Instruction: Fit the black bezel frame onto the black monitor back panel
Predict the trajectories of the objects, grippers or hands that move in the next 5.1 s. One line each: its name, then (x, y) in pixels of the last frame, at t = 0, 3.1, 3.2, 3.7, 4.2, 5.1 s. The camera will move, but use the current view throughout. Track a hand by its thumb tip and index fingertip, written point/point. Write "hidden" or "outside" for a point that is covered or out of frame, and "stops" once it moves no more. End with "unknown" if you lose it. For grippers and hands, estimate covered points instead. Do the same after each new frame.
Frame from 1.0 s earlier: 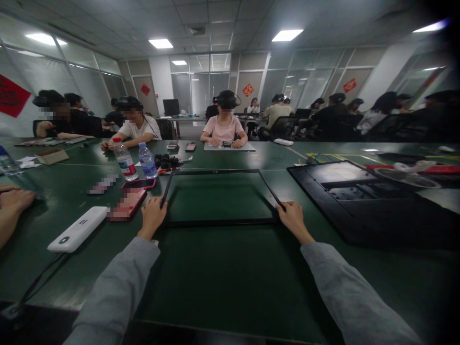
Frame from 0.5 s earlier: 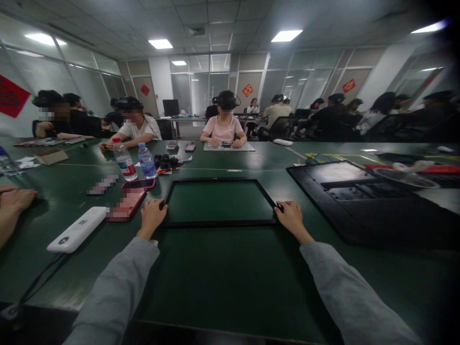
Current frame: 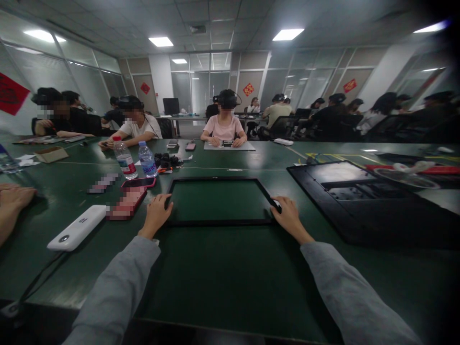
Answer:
black bezel frame: (219, 200) (226, 173) (224, 179) (221, 185) (218, 189) (220, 190)
black monitor back panel: (370, 201) (218, 191) stops
left hand: (217, 201)/(217, 193) (230, 202)/(222, 199) (231, 203)/(224, 200) (231, 208)/(223, 203) (225, 204)/(220, 198) (212, 198)/(211, 195)
right hand: (323, 205)/(320, 197) (331, 188)/(327, 188) (341, 185)/(330, 187) (326, 194)/(327, 186) (322, 198)/(322, 188) (323, 199)/(323, 188)

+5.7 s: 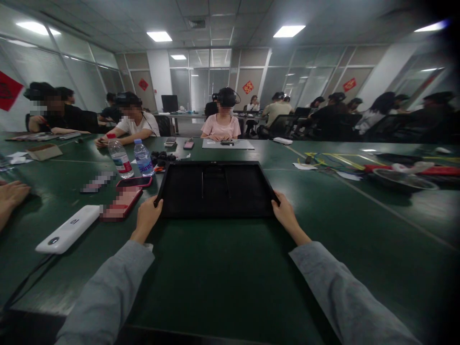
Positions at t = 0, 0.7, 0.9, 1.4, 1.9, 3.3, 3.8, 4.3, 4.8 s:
black bezel frame: (215, 188) (215, 190) (215, 190) (215, 190) (215, 190) (215, 190) (215, 190) (212, 191) (218, 204)
black monitor back panel: (215, 189) (215, 189) (215, 189) (215, 189) (215, 189) (215, 189) (215, 189) (212, 192) (218, 204)
left hand: (208, 199)/(206, 195) (246, 198)/(243, 184) (247, 201)/(245, 190) (242, 198)/(241, 186) (240, 198)/(239, 187) (240, 199)/(241, 192) (217, 193)/(215, 186) (208, 196)/(207, 193) (205, 196)/(204, 197)
right hand: (322, 200)/(322, 189) (292, 202)/(290, 188) (290, 204)/(285, 195) (291, 203)/(295, 185) (292, 203)/(297, 184) (292, 204)/(288, 195) (314, 199)/(312, 189) (325, 202)/(323, 191) (324, 206)/(324, 195)

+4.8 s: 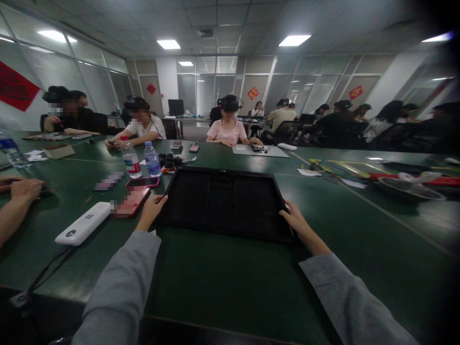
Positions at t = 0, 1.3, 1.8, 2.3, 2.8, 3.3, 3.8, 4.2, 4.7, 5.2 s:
black bezel frame: (226, 203) hidden (371, 211) (317, 195) (258, 178) (238, 180) (234, 178) (225, 193) (223, 197) (223, 201)
black monitor back panel: (226, 204) hidden (372, 211) (368, 208) stops
left hand: (213, 196)/(212, 196) (212, 195)/(212, 192) (213, 196)/(212, 192) (213, 196)/(213, 192) (217, 190)/(210, 183) (219, 190)/(214, 185) (220, 192)/(216, 189) (220, 198)/(219, 195) (220, 202)/(218, 200) (219, 202)/(217, 200)

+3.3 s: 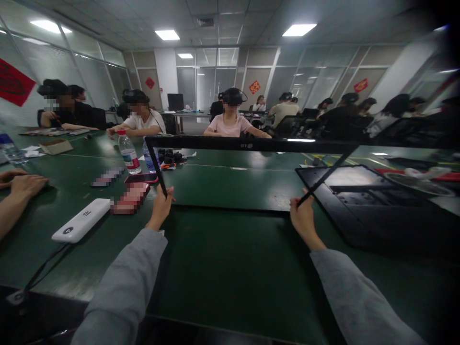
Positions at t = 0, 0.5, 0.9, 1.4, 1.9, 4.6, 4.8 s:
black bezel frame: (239, 176) (235, 174) (225, 189) (224, 193) (223, 198) (219, 157) (222, 158)
black monitor back panel: (374, 203) (374, 203) (374, 203) (374, 203) (374, 203) (261, 190) (232, 189)
left hand: (219, 186)/(214, 181) (220, 188)/(216, 185) (220, 194)/(219, 192) (221, 198)/(218, 197) (220, 199)/(218, 197) (230, 192)/(225, 190) (230, 193)/(224, 190)

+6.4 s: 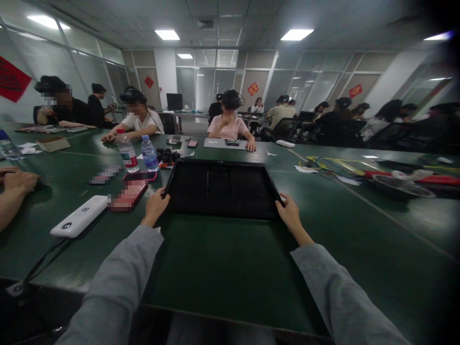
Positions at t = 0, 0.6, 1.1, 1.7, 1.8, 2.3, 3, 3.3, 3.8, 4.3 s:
left hand: (214, 193)/(212, 187) (210, 187)/(208, 182) (212, 189)/(210, 184) (211, 186)/(211, 187) (211, 187)/(209, 186) (228, 194)/(226, 179) (227, 194)/(226, 182) (227, 194)/(226, 182) (226, 194)/(225, 183) (212, 189)/(209, 185)
right hand: (327, 200)/(328, 193) (325, 195)/(325, 188) (322, 196)/(322, 189) (323, 197)/(322, 188) (323, 197)/(323, 187) (298, 202)/(296, 191) (300, 202)/(296, 193) (299, 202)/(296, 193) (301, 202)/(299, 194) (322, 198)/(327, 191)

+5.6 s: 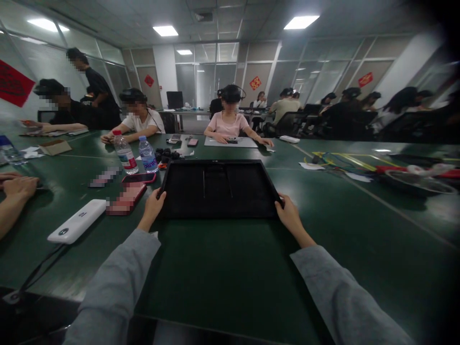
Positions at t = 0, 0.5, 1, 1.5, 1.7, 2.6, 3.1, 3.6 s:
left hand: (211, 191)/(209, 187) (210, 191)/(208, 186) (204, 194)/(202, 189) (204, 193)/(204, 188) (202, 189)/(201, 183) (205, 191)/(205, 188) (206, 191)/(205, 188) (201, 185)/(206, 193)

